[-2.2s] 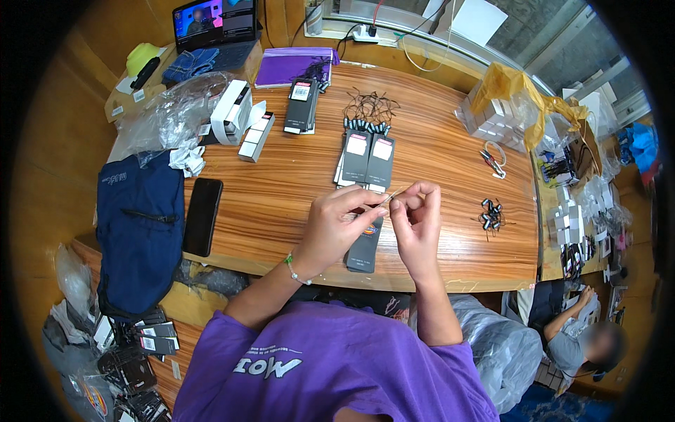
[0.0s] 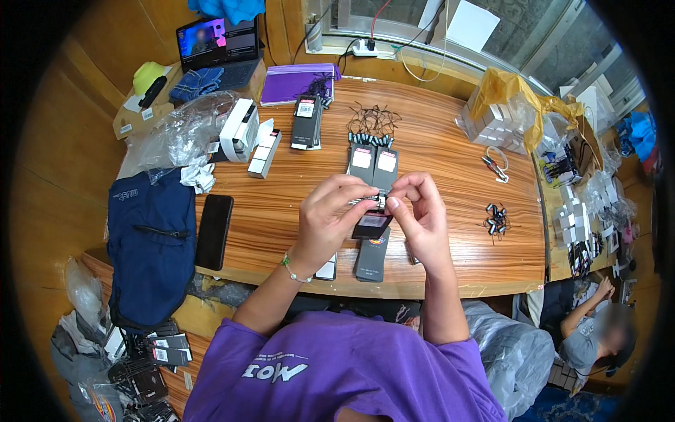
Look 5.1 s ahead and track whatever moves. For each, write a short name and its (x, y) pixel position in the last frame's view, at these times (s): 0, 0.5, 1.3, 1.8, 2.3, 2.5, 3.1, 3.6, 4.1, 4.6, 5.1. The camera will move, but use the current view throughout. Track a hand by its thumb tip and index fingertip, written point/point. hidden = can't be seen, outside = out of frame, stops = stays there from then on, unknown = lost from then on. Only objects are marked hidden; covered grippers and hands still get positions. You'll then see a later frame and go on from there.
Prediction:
black hang tag set with barcode label and string: (372, 224) (370, 234) (374, 221) (356, 224) (321, 211) (313, 210) (379, 177) (381, 174) stops
black Dickies hang tag: (371, 258) (371, 258) (371, 258) (371, 258) (371, 258) (371, 258) (371, 258) (371, 258) (371, 258) (376, 244) (386, 250)
small barcode tag: hidden hidden hidden hidden hidden hidden hidden hidden hidden (423, 242) (385, 246)
left hand: (372, 204)/(372, 192) (371, 215)/(377, 206) (373, 215)/(378, 204) (363, 202)/(367, 190) (322, 203)/(311, 170) (314, 206)/(309, 175) (381, 164)/(381, 152) (382, 166)/(380, 148) (378, 245)/(379, 213) (376, 242)/(381, 216) (384, 240)/(384, 219)
right hand: (391, 198)/(396, 185) (386, 213)/(389, 197) (388, 203)/(392, 185) (375, 188)/(369, 182) (350, 167)/(335, 177) (348, 162)/(331, 160) (456, 75)/(442, 75) (380, 82)/(373, 90) (415, 184)/(412, 176) (428, 240)/(427, 230) (397, 242)/(402, 223)

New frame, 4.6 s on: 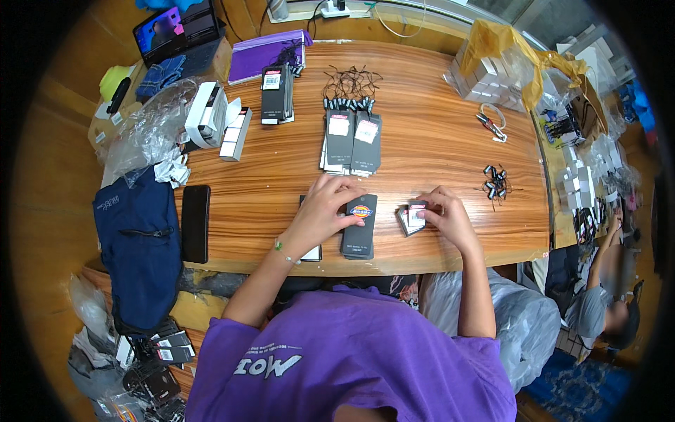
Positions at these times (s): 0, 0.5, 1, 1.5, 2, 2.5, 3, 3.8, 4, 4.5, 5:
black Dickies hang tag: (360, 225) (370, 232) (356, 216) (367, 216) (378, 219) (348, 219) (342, 225) (316, 192) (319, 183) (319, 175) (320, 176)
small barcode tag: (416, 215) (371, 225) (352, 207) (365, 209) (383, 215) (355, 214) (350, 220) (327, 184) hidden hidden hidden
black string with plastic seal: hidden hidden hidden (502, 161) (405, 195) (407, 177) (402, 188) hidden hidden hidden hidden
left hand: (362, 221)/(365, 192) (369, 219)/(368, 196) (347, 201)/(345, 181) (360, 203)/(361, 186) (385, 205)/(391, 194) (352, 205)/(356, 193) (346, 209)/(350, 197) (320, 182)/(320, 166) (322, 183)/(323, 169) (326, 188)/(325, 174) (325, 190)/(327, 178)
right hand: (421, 212)/(419, 201) (384, 219)/(388, 198) (492, 168)/(493, 164) (500, 164)/(505, 165) (422, 194)/(421, 178) (490, 178)/(488, 147) (492, 152)/(483, 149) (344, 189)/(350, 193) (341, 188)/(349, 193) (341, 181)/(344, 186) (336, 180)/(344, 181)

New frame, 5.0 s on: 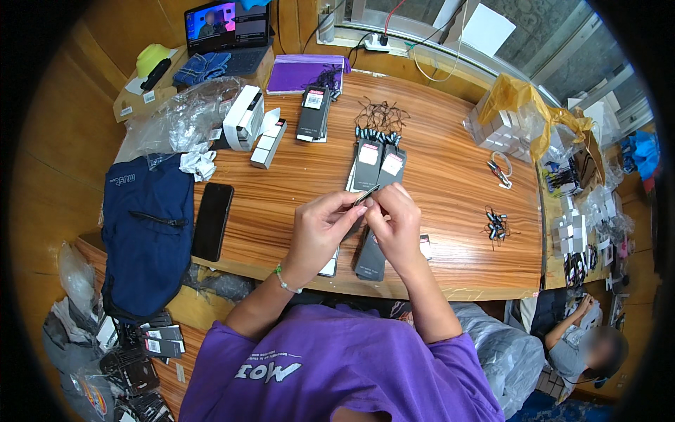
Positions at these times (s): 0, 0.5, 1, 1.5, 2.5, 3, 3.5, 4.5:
black Dickies hang tag: (365, 196) (333, 171) (366, 217) (378, 206) (366, 231) (365, 235) (356, 251) (366, 180)
black string with plastic seal: hidden hidden (374, 214) (378, 207) (361, 203) (366, 213) (370, 211) (385, 136)
left hand: (360, 210)/(363, 200) (351, 213)/(363, 206) (361, 205)/(358, 194) (376, 214)/(372, 202) (351, 195)/(351, 203) (359, 203)/(360, 209) (361, 200)/(366, 204) (367, 165)/(372, 150)
right hand: (370, 203)/(376, 205) (372, 201)/(367, 196) (453, 155)/(444, 153) (455, 152)/(446, 148) (375, 210)/(379, 192) (375, 218)/(381, 196) (376, 211)/(377, 192) (428, 93)/(420, 97)

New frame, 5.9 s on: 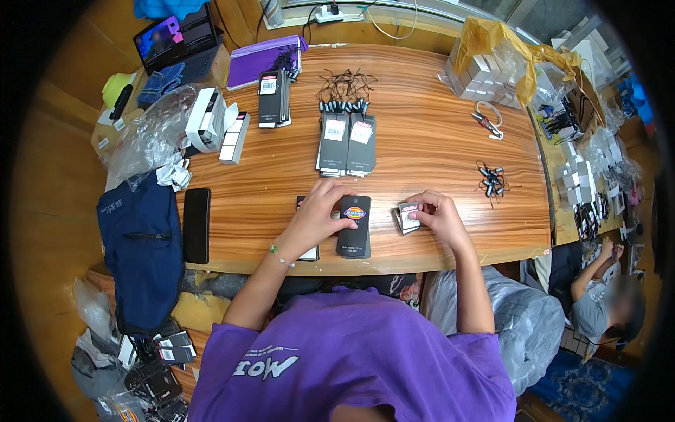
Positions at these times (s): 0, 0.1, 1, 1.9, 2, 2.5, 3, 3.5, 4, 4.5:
black Dickies hang tag: (353, 225) (354, 224) (353, 220) (373, 214) (374, 215) (398, 203) (393, 215) (381, 210) (362, 158) (356, 164)
small barcode tag: (409, 216) (409, 216) (408, 217) (375, 205) (377, 206) (400, 200) (394, 215) (381, 205) (358, 157) hidden
black string with plastic seal: hidden hidden hidden (486, 183) (486, 182) (467, 169) (401, 182) (384, 168) (395, 191) hidden
left hand: (356, 228)/(355, 194) (356, 230)/(355, 197) (354, 214)/(356, 194) (366, 199)/(367, 184) (368, 199)/(369, 184) (393, 192)/(399, 186) (393, 205)/(400, 203) (380, 187)/(386, 182) (352, 154)/(350, 145) (353, 155)/(350, 150)
right hand: (411, 219)/(409, 201) (411, 218)/(409, 202) (412, 212)/(408, 202) (487, 185)/(494, 190) (487, 186)/(494, 188) (472, 172)/(466, 163) (481, 152)/(471, 144) (453, 150)/(452, 138) (396, 161)/(401, 139) (371, 163)/(377, 141)

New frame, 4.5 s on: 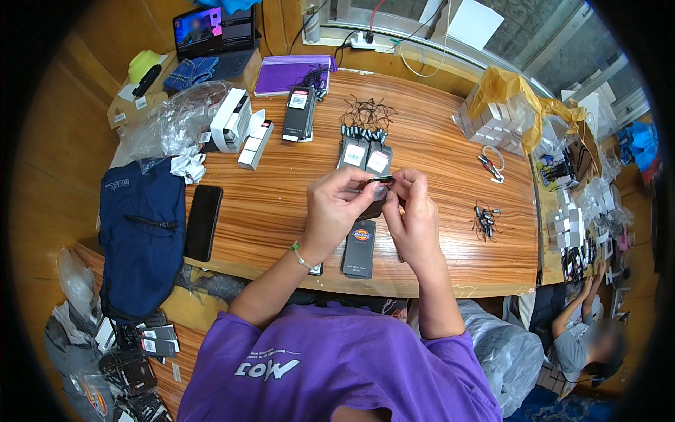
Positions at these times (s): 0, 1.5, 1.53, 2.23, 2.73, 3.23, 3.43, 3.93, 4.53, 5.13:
black Dickies hang tag: (377, 194) (385, 206) (377, 221) (369, 203) (364, 217) (359, 230) (354, 230) (341, 230) (350, 210) (343, 224)
black string with plastic seal: hidden (377, 232) (375, 225) (371, 213) hidden hidden hidden hidden (335, 187) (352, 209)
long white label tag: (315, 268) (315, 268) (315, 268) (316, 243) (329, 214) (338, 205) (336, 205) (321, 182) (343, 160) (379, 224)
left hand: (375, 186)/(373, 181) (371, 209)/(379, 200) (370, 209)/(378, 200) (316, 237)/(317, 205) (328, 203)/(328, 187) (345, 204)/(349, 189) (344, 205)/(347, 191) (338, 210)/(350, 203) (343, 189)/(344, 182) (361, 212)/(350, 188)
right hand: (390, 196)/(399, 176) (423, 170)/(416, 172) (436, 163)/(429, 165) (440, 166)/(439, 149) (366, 202)/(367, 177) (365, 195)/(373, 173) (361, 193)/(369, 175) (379, 176)/(371, 178) (405, 150)/(395, 150) (432, 143)/(426, 140)

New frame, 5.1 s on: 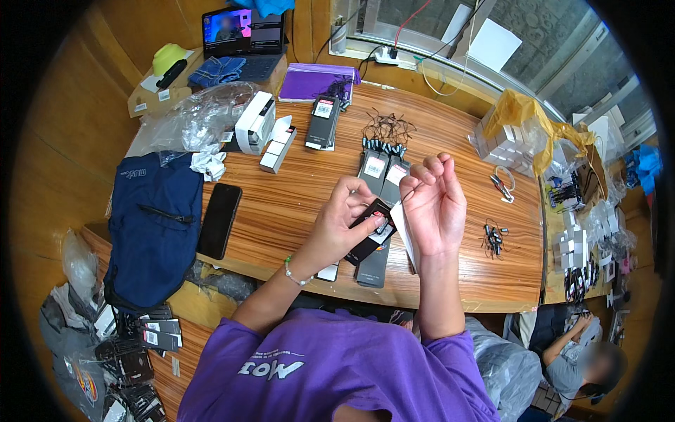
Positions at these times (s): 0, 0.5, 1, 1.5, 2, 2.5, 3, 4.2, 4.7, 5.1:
black Dickies hang tag: (368, 232) (377, 211) (369, 215) (384, 236) (370, 242) (371, 235) (375, 224) (396, 183) stops
small barcode tag: (380, 227) (381, 215) (383, 223) (384, 232) (372, 236) (371, 232) (378, 218) (399, 171) stops
black string with plastic seal: (378, 218) (378, 205) (377, 205) (382, 216) (387, 220) (383, 210) (422, 189) (399, 153) hidden hidden
long white label tag: (405, 234) (399, 201) hidden hidden hidden hidden (365, 255) hidden hidden hidden
left hand: (385, 222)/(376, 198) (373, 212)/(373, 200) (368, 202)/(362, 203) (372, 213)/(367, 212) (377, 218)/(375, 219) (374, 207)/(372, 205) (373, 221)/(375, 194) (375, 254)/(376, 207) (373, 262)/(377, 229) (373, 253)/(374, 237)
right hand: (456, 163)/(451, 160) (461, 176)/(459, 167) (394, 212)/(401, 199) (393, 218)/(399, 201) (395, 218)/(395, 200) (390, 206)/(376, 212) (420, 187)/(404, 189) (401, 107)/(402, 104) (425, 264)/(427, 243) (429, 254)/(429, 247)

